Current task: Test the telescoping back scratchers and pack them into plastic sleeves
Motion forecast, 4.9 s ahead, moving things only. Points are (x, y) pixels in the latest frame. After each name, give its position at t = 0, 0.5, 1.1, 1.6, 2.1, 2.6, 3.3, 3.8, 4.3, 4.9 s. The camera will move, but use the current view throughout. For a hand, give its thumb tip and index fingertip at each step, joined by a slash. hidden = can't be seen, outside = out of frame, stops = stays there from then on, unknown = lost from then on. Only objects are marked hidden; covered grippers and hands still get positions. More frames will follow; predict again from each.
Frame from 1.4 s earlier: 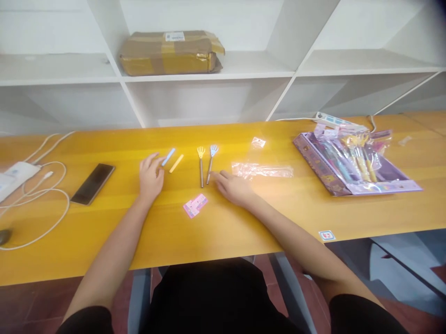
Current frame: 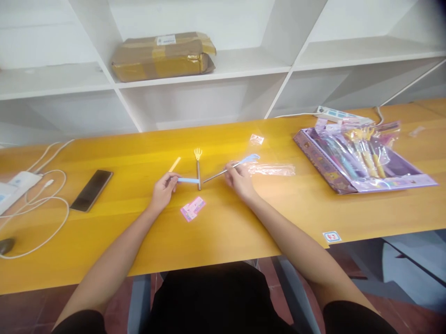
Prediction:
blue-claw telescoping back scratcher: (231, 168) (227, 169) (229, 169) (229, 168) (228, 167) (227, 167) (216, 165) (216, 167) stops
light blue handle grip: (186, 180) (187, 178) (187, 176) (188, 176) (187, 177) (188, 177) (177, 170) (177, 171) (177, 172) (180, 173)
left hand: (177, 176)/(179, 178) (178, 176)/(177, 178) (178, 176)/(176, 179) (182, 180)/(177, 179) (182, 181)/(176, 179) (181, 182)/(175, 180) (167, 172)/(164, 171) (165, 171)/(162, 171) (167, 173)/(162, 171) (170, 175)/(165, 174)
right hand: (226, 164)/(227, 170) (231, 165)/(226, 169) (231, 167)/(226, 169) (231, 166)/(225, 169) (230, 165)/(224, 171) (229, 165)/(225, 169) (235, 164)/(237, 157) (234, 165)/(236, 160) stops

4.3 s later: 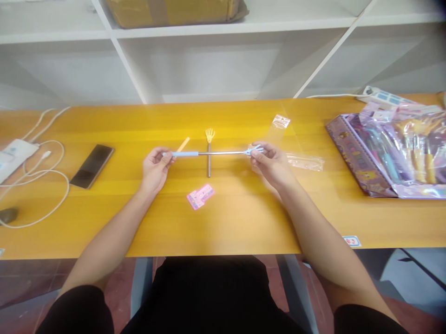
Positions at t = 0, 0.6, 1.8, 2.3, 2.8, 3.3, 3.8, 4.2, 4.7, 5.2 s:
blue-claw telescoping back scratcher: (231, 152) (231, 154) (225, 163) (222, 167) (220, 169) (220, 171) (215, 167) (215, 178) (237, 169) (235, 176)
light blue handle grip: (185, 154) (188, 156) (194, 162) (195, 165) (196, 168) (197, 169) (192, 165) (198, 179) (132, 177) (144, 185)
left hand: (172, 154)/(167, 151) (176, 157)/(170, 155) (182, 163)/(177, 161) (185, 166)/(178, 164) (188, 169)/(181, 166) (190, 170)/(182, 168) (185, 162)/(181, 162) (201, 183)/(200, 182) (136, 179)/(142, 176) (140, 185)/(139, 191)
right hand: (252, 152)/(253, 146) (251, 152)/(253, 147) (238, 163)/(242, 161) (233, 167)/(236, 166) (230, 169)/(234, 168) (228, 171)/(232, 171) (228, 171)/(225, 168) (224, 177)/(219, 178) (320, 154)/(325, 160) (318, 167)/(321, 168)

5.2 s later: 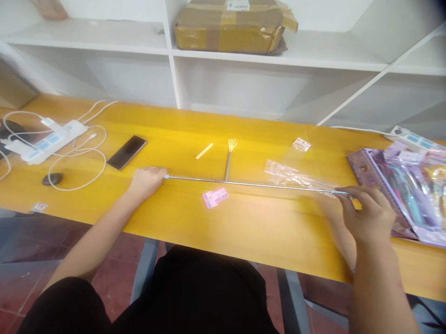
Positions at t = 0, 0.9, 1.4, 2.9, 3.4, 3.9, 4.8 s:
blue-claw telescoping back scratcher: (251, 185) (222, 180) (221, 180) (254, 161) (254, 167) (240, 159) (225, 171)
light blue handle grip: (166, 176) (209, 178) (209, 178) (165, 154) (172, 163) (210, 164) (211, 171)
left hand: (162, 175)/(161, 181) (203, 177)/(203, 181) (201, 179)/(203, 181) (160, 156)/(158, 159) (169, 165)/(169, 170) (197, 165)/(197, 169) (206, 173)/(204, 175)
right hand: (335, 193)/(338, 195) (235, 180)/(232, 182) (236, 181)/(234, 182) (368, 163)/(384, 183) (373, 160)/(371, 183) unknown

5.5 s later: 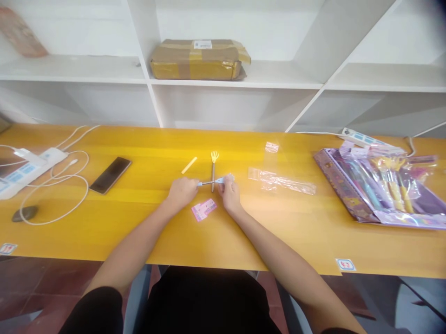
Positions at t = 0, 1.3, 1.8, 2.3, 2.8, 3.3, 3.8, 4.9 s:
blue-claw telescoping back scratcher: (211, 182) (233, 178) (234, 180) (228, 165) (210, 178) (212, 172) (218, 174) (208, 167)
light blue handle grip: (199, 184) (156, 180) (156, 179) (209, 167) (199, 181) (200, 176) (207, 179) hidden
clear plastic sleeve: (282, 181) (282, 181) (282, 181) (282, 181) (282, 181) (282, 181) hidden (215, 187)
left hand: (194, 187)/(194, 189) (154, 180)/(154, 183) (152, 181)/(152, 184) (192, 168)/(192, 173) (197, 181)/(195, 184) (198, 179)/(199, 180) (203, 182)/(204, 185) (213, 183)/(214, 184)
right hand: (227, 172)/(226, 191) (320, 169)/(320, 183) (318, 177)/(314, 186) (250, 158)/(244, 173) (226, 170)/(224, 189) (243, 173)/(250, 181) unknown

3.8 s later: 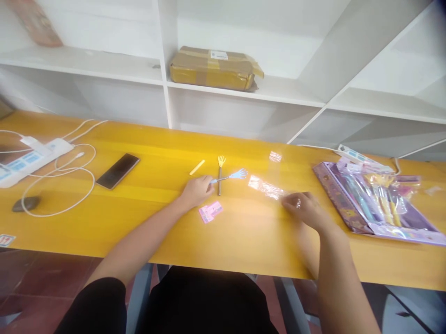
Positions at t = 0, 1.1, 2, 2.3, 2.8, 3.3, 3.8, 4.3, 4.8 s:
blue-claw telescoping back scratcher: (224, 178) (218, 170) (222, 172) (225, 176) (262, 171) (265, 173) (234, 180) (231, 183) (230, 187)
light blue handle grip: (213, 182) hidden hidden hidden (255, 192) (253, 191) hidden hidden hidden
clear plastic sleeve: hidden (226, 190) (208, 220) (214, 221) (208, 206) (221, 166) (195, 172) (195, 168) (201, 168)
left hand: (210, 185)/(210, 187) (222, 186)/(221, 187) (221, 186)/(223, 194) (226, 196)/(222, 204) (219, 201)/(211, 210) (211, 183)/(215, 184) (209, 175)/(205, 178) (203, 168)/(201, 172) (211, 176)/(207, 175)

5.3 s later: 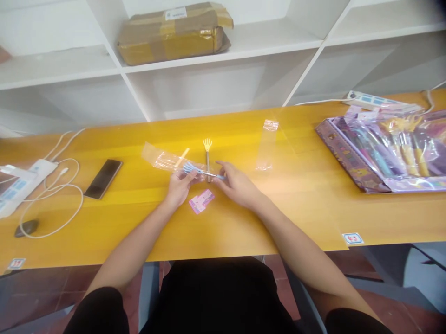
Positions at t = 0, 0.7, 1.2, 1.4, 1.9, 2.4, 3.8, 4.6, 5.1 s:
blue-claw telescoping back scratcher: (207, 173) (191, 169) (183, 168) (178, 167) (179, 163) (183, 162) (191, 166) (202, 164) (199, 162)
light blue handle grip: (220, 177) (210, 173) (205, 175) (199, 176) (195, 174) (197, 176) (202, 178) (208, 180) (208, 179)
clear plastic sleeve: (174, 162) (164, 162) (171, 164) (173, 164) (179, 163) (181, 160) (190, 165) (198, 159) (193, 151)
left hand: (197, 170)/(196, 171) (192, 167)/(192, 168) (192, 167)/(192, 168) (201, 174)/(201, 174) (202, 173)/(203, 172) (204, 176)/(203, 175) (208, 179)/(208, 180) (210, 181)/(215, 192) (217, 202)/(220, 189)
right hand: (215, 179)/(214, 167) (216, 174)/(216, 177) (214, 178)/(217, 179) (210, 182)/(218, 182) (211, 183)/(216, 177) (212, 186)/(211, 187) (212, 195)/(208, 198) (206, 198)/(211, 186) (206, 193)/(220, 183)

